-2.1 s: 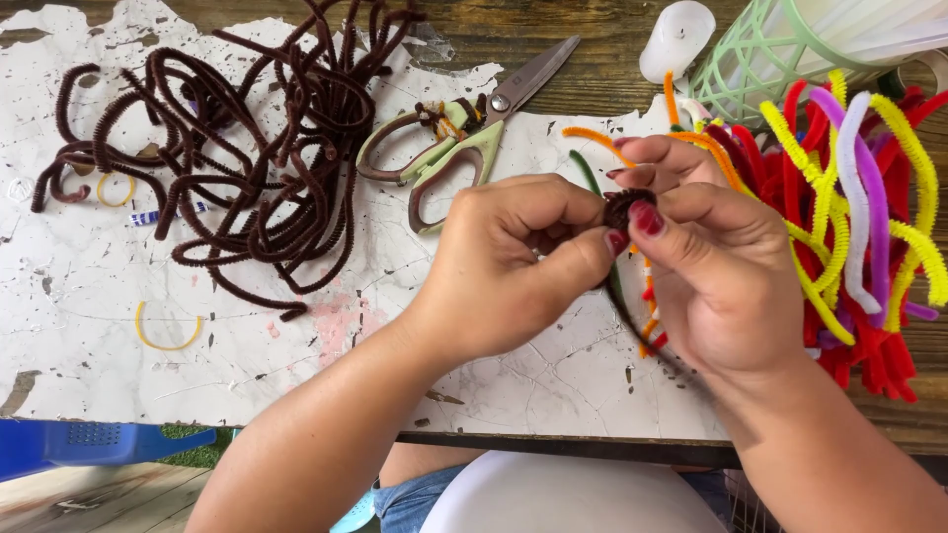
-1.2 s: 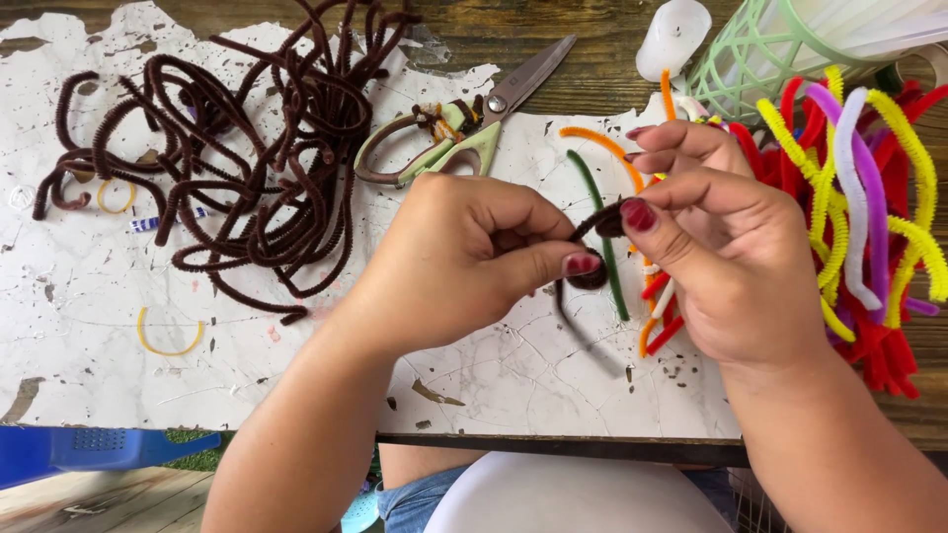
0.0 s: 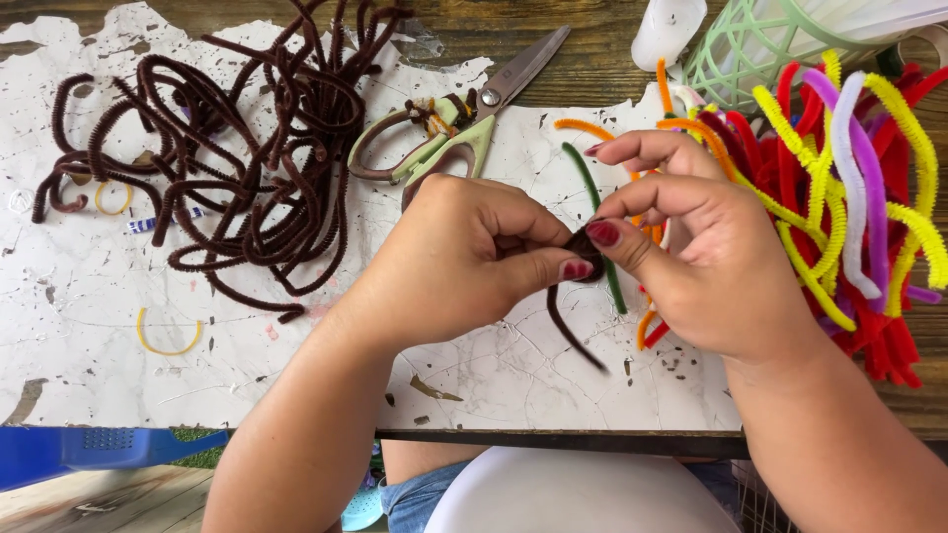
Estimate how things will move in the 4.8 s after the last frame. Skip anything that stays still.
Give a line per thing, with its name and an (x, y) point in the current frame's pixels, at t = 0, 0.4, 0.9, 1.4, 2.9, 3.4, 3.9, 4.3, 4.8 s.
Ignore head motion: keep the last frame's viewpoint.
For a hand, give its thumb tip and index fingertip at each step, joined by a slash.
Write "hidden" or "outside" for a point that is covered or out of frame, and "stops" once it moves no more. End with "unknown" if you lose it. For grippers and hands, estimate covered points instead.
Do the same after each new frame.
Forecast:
brown pipe cleaner coil: (585, 241) (611, 207) (588, 224) (619, 199) (604, 229) (597, 225) (607, 227) (624, 206) (593, 235)
left hand: (589, 267)/(564, 277) (616, 247)/(596, 225) (566, 198)/(549, 208) (612, 235)/(600, 237) (591, 254)/(585, 252) (581, 238)/(580, 256) (580, 252)/(588, 246) (604, 230)/(603, 217) (571, 251)/(576, 267)
right hand: (592, 230)/(598, 225) (633, 199)/(608, 164) (604, 220)/(587, 217) (641, 190)/(634, 174) (629, 208)/(622, 208) (627, 204)/(606, 200) (616, 212)/(624, 205) (650, 198)/(635, 197) (595, 239)/(601, 223)

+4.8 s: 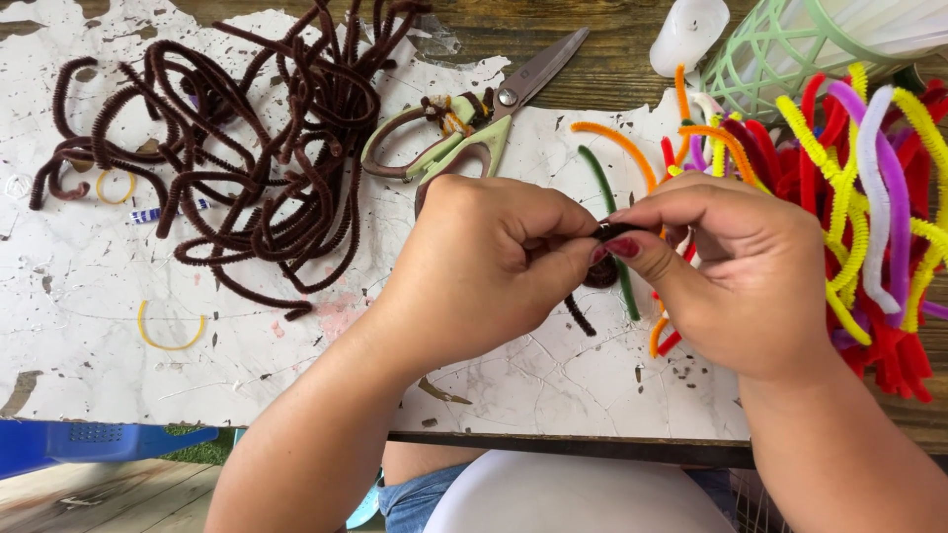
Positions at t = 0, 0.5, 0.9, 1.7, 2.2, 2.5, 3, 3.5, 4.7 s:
brown pipe cleaner coil: (610, 232) (657, 205) (631, 214) (636, 223) (604, 253) (610, 241) (628, 223) (627, 227) (641, 218)
left hand: (590, 247)/(593, 264) (637, 237)/(637, 227) (612, 243)/(610, 255) (637, 255)/(615, 261) (605, 272)/(565, 299) (610, 261)/(570, 277) (625, 227)/(599, 238) (619, 230)/(606, 239) (629, 264)/(635, 208)
right hand: (610, 237)/(617, 220) (684, 204)/(682, 187) (656, 215)/(636, 205) (663, 216)/(662, 215) (611, 246)/(608, 242) (615, 234)/(615, 240) (634, 227)/(631, 234) (641, 225)/(637, 226) (661, 199)/(649, 194)

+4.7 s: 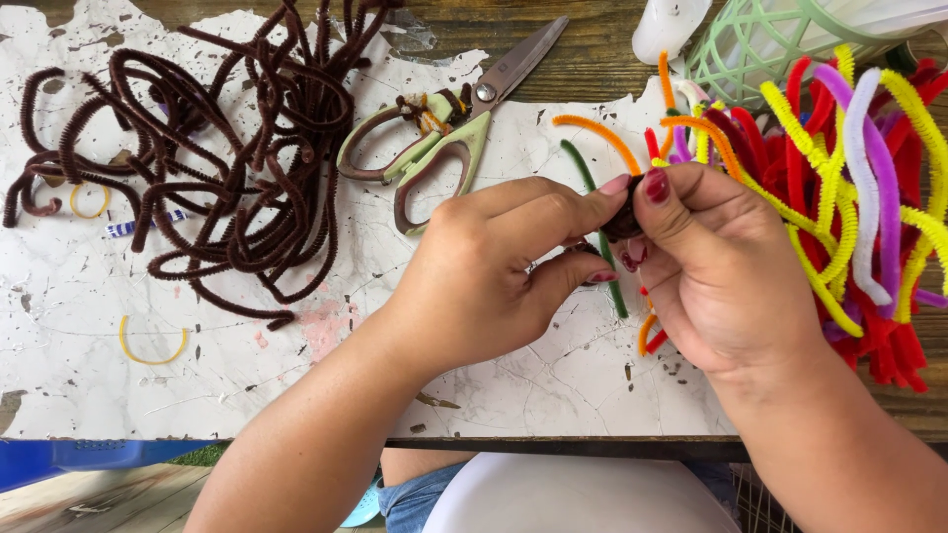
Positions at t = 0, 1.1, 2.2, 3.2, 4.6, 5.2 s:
brown pipe cleaner coil: (627, 212) (628, 224) (597, 228) (601, 257) (534, 138) (534, 138)
brown pipe cleaner coil: (587, 276) (587, 276) (587, 276) (589, 273) (510, 203) (510, 203)
left hand: (613, 261)/(618, 204) (618, 252)/(627, 180) (602, 249)/(580, 253) (587, 267)/(564, 269) (269, 64)/(278, 74) (296, 30)/(289, 6)
right hand: (648, 191)/(635, 186) (651, 194)/(637, 189) (611, 220)/(614, 230) (628, 186)/(635, 121) (551, 258)/(539, 210) (559, 256)/(560, 185)

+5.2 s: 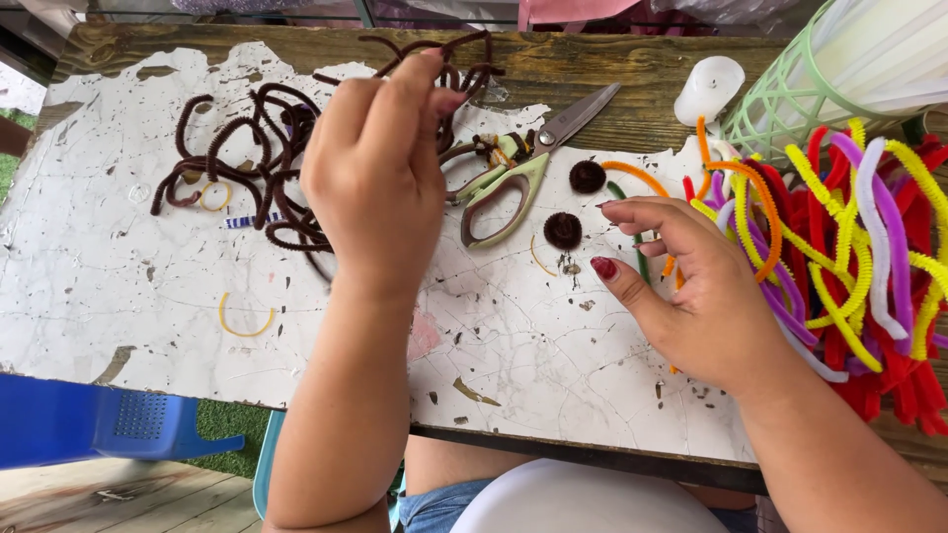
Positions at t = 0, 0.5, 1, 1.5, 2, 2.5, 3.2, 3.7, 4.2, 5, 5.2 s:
long brown pipe cleaner: (444, 89) (626, 277) (671, 211) (584, 144) (631, 228) (648, 226) (646, 220) (623, 269) (632, 243) (633, 257) (607, 277)
left hand: (433, 77)/(434, 61) (622, 231)/(632, 154) (597, 238)/(646, 166) (421, 140)/(401, 105) (570, 209)/(620, 208) (631, 231)/(626, 222) (613, 218)/(639, 215) (611, 257)/(600, 266) (623, 234)/(623, 238) (607, 251)/(616, 255) (605, 245)/(622, 252)
right hand: (602, 271)/(607, 212) (639, 247)/(631, 218) (768, 198)/(762, 188) (759, 182)/(756, 181) (659, 237)/(642, 235) (674, 227)/(680, 221) (626, 263)/(628, 246) (624, 274)/(625, 271) (646, 250)/(633, 252) (658, 244)/(633, 236) (610, 292)/(605, 278)

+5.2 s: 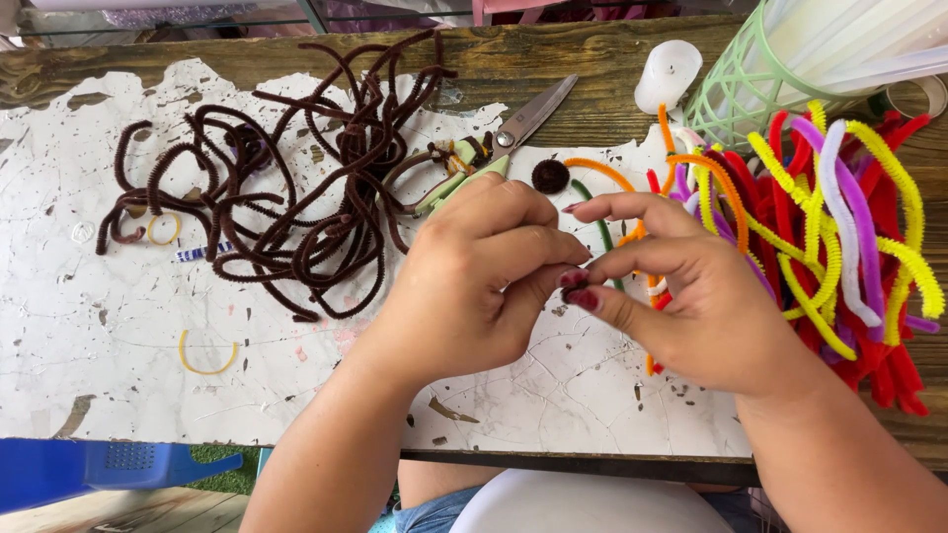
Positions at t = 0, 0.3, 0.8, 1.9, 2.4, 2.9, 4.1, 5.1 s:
long brown pipe cleaner: (575, 287) (586, 263) (593, 240) (602, 248) (591, 275) (611, 249) (597, 283) (609, 272)
left hand: (567, 257)/(586, 263) (566, 242)/(573, 245) (567, 240)/(569, 237) (574, 247)/(581, 243) (543, 261)/(600, 252) (593, 258)/(599, 247) (577, 294)/(571, 308) (593, 283)/(607, 283)
right hand: (582, 299)/(575, 285) (586, 284)/(593, 276) (612, 245)/(610, 233) (634, 249)/(621, 202) (594, 260)/(592, 259) (622, 265)/(636, 235) (619, 283)/(600, 247) (624, 266)/(633, 259)

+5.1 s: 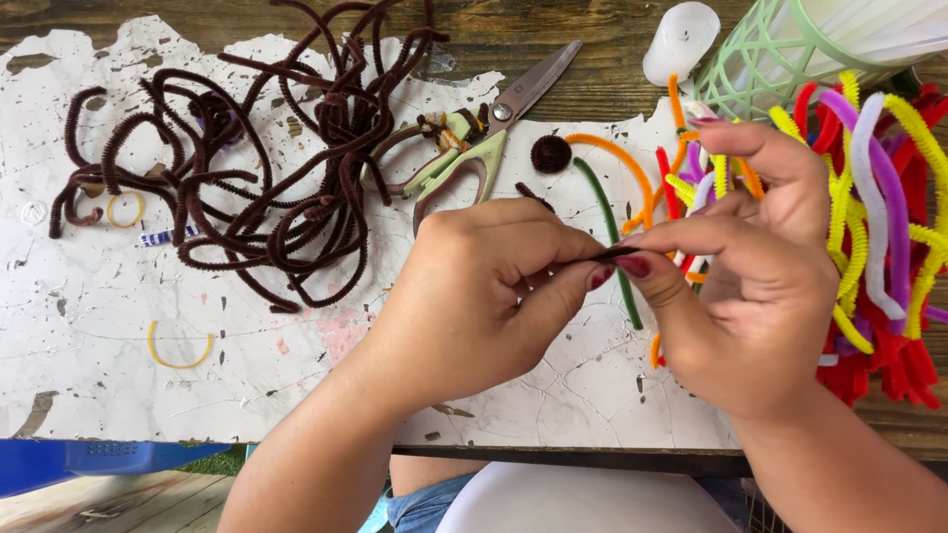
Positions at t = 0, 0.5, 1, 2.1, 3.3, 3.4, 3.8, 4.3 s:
long brown pipe cleaner: (613, 253) (595, 265) (628, 249) (636, 221) (610, 247) (616, 236) (598, 252) (628, 229)
left hand: (597, 265)/(612, 265) (577, 282)/(581, 295) (610, 266)/(619, 266) (614, 252)/(626, 239) (595, 263)/(599, 259) (600, 254)/(610, 246) (589, 260)/(589, 263) (608, 251)/(619, 239)
right hand: (629, 247)/(638, 239) (603, 265)/(606, 252) (651, 243)/(645, 229) (658, 224)/(645, 201) (629, 233)/(634, 226) (634, 226)/(642, 215) (606, 248)/(606, 245) (647, 229)/(647, 214)

